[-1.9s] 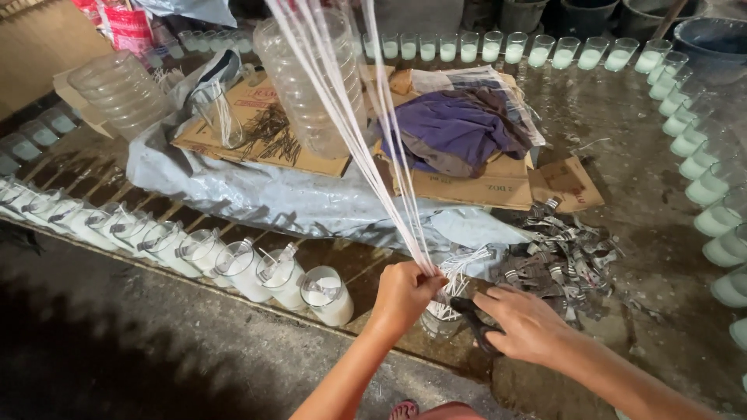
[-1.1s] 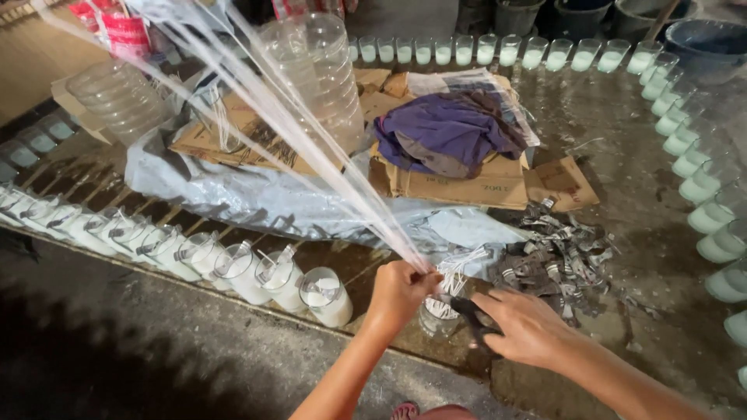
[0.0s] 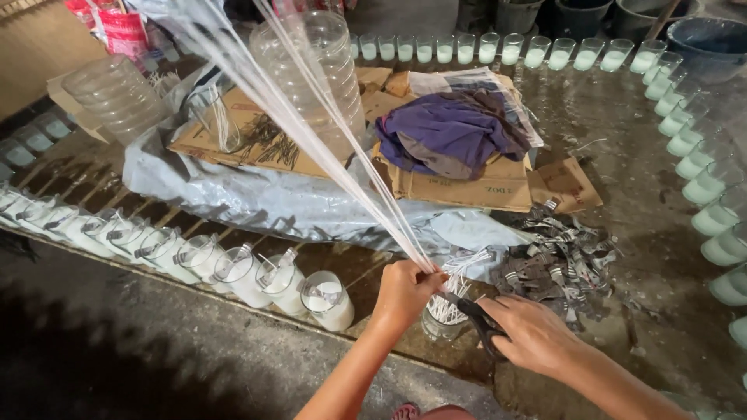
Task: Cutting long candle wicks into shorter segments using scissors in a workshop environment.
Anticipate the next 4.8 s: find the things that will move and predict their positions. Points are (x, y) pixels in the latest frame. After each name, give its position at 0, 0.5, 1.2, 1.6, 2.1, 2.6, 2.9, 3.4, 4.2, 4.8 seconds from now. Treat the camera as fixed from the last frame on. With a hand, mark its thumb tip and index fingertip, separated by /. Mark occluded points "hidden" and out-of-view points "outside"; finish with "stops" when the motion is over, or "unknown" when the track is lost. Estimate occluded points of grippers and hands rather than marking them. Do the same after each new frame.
black-handled scissors: (475, 315) (495, 311) (505, 328) (541, 349) (541, 349) (541, 349) (541, 349) (541, 349) (537, 357) (524, 333)
bundle of long white wicks: (350, 181) (327, 172) (332, 195) (283, 206) (391, 194) (471, 178) (452, 181) (463, 224) (467, 226) (474, 227)
left hand: (444, 276)/(446, 286) (436, 273)/(439, 275) (420, 296)/(423, 295) (408, 302)/(411, 309) (460, 303)/(450, 307) (468, 313)/(455, 313) (468, 310)/(457, 304) (457, 313)/(454, 312) (473, 300)/(466, 305) (467, 304)/(458, 309)
right hand: (498, 333)/(479, 307) (516, 334)/(499, 308) (491, 343)/(501, 308) (414, 301)/(436, 240) (456, 262)/(446, 235) (460, 247)/(468, 260) (457, 267)/(459, 277) (462, 308)/(466, 297) (547, 371)/(545, 369) (537, 354)/(515, 309)

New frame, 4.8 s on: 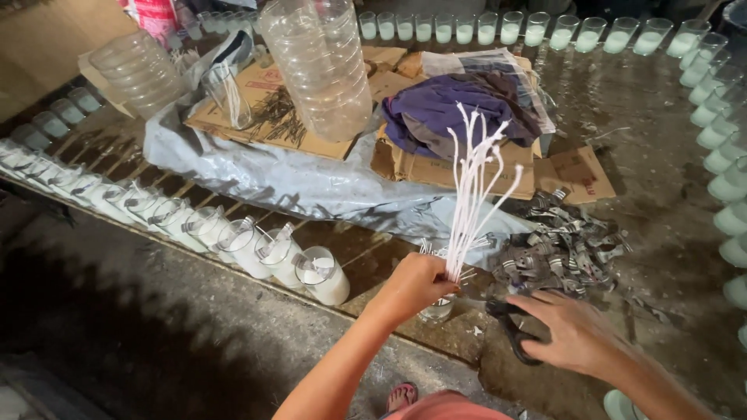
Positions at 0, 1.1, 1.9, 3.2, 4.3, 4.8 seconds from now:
black-handled scissors: (504, 316) (489, 313) (471, 312) (477, 317) (467, 308) (460, 304)
bundle of long white wicks: (468, 210) (469, 213) (443, 208) (433, 203) (409, 198) (422, 197)
left hand: (455, 286)/(446, 291) (458, 284)/(448, 290) (457, 285)/(452, 287) (452, 280)/(443, 281) (440, 271)/(437, 272) (443, 270)/(436, 275)
right hand: (523, 340)/(507, 295) (513, 329)/(492, 294) (485, 333)/(479, 296) (493, 336)/(484, 302) (481, 327)/(474, 297) (473, 323)/(468, 291)

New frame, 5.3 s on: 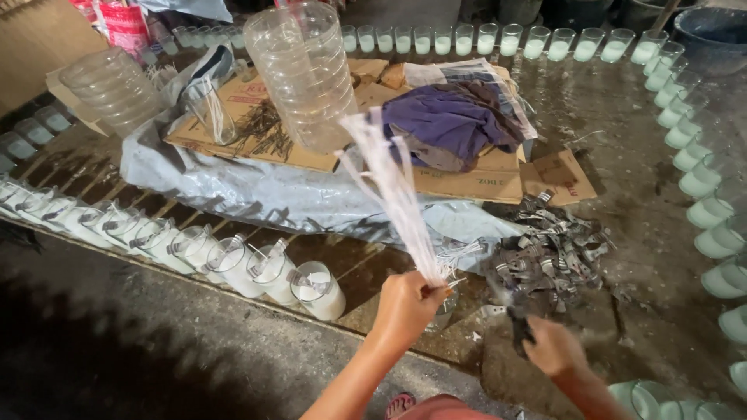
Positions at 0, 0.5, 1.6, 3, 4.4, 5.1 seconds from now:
black-handled scissors: (515, 318) (511, 348) (511, 348) (514, 326) (490, 320) (493, 319)
bundle of long white wicks: (405, 212) (480, 223) (453, 271) (453, 270) stops
right hand: (525, 342)/(524, 333) (463, 268)/(469, 256) (465, 302)/(469, 285) (521, 342)/(505, 300) (505, 334)/(492, 302) (507, 334)/(496, 300)

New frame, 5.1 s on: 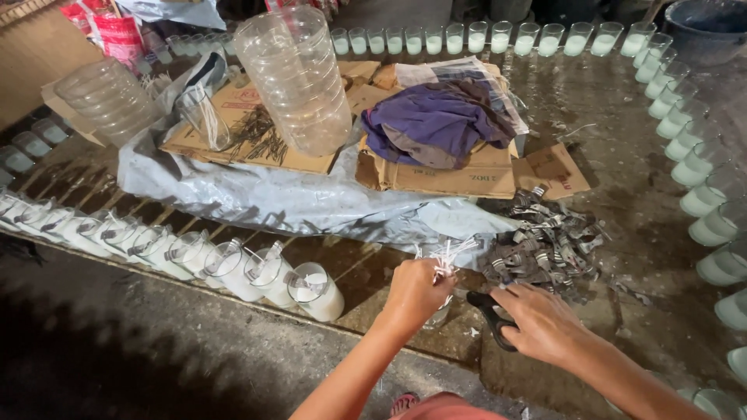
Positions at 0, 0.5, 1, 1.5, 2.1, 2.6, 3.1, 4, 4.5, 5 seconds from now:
black-handled scissors: (487, 310) (484, 312) (482, 313) (480, 315) (469, 313) (501, 294) (528, 361) (518, 334) stops
bundle of long white wicks: (444, 264) (436, 263) (433, 260) (431, 259) (438, 261) (419, 240) hidden hidden hidden hidden
bunch of short white wick segments: (442, 304) (442, 304) (442, 304) (442, 304) (442, 304) (442, 304) (442, 304) (430, 282) stops
left hand: (452, 279)/(433, 291) (443, 277)/(428, 296) (445, 274)/(441, 284) (444, 273)/(421, 289) (450, 278)/(450, 283) (437, 255)/(435, 260) (444, 252)/(436, 234) (421, 296)/(421, 287) (417, 285)/(421, 292) (418, 273)/(428, 273)
right hand: (505, 326)/(493, 293) (506, 328)/(486, 294) (502, 330)/(487, 297) (498, 330)/(484, 296) (481, 330)/(477, 289) (512, 317)/(504, 282) (535, 384)/(534, 364) (428, 322)/(453, 269) (413, 299)/(419, 282) (421, 283)/(423, 286)

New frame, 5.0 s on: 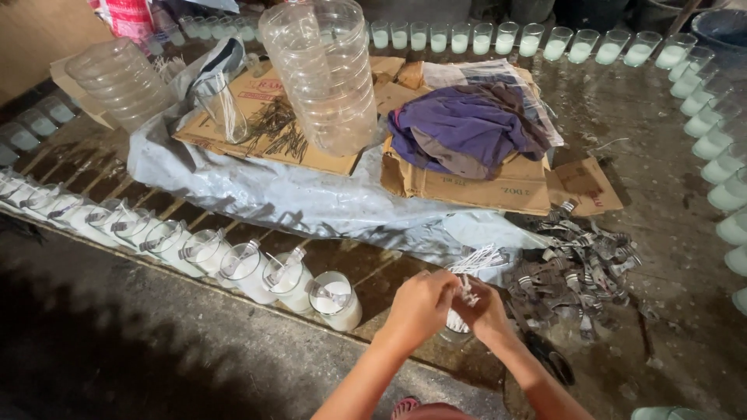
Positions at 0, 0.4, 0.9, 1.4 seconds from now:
bunch of short white wick segments: (461, 303) (460, 296) (458, 295) (483, 267)
left hand: (448, 289)/(457, 289) (432, 294)/(445, 277) (433, 283)/(443, 269) (470, 308)/(459, 259)
right hand: (446, 296)/(447, 300) (453, 286)/(455, 296) (454, 293)/(454, 289) (474, 260)/(476, 253)

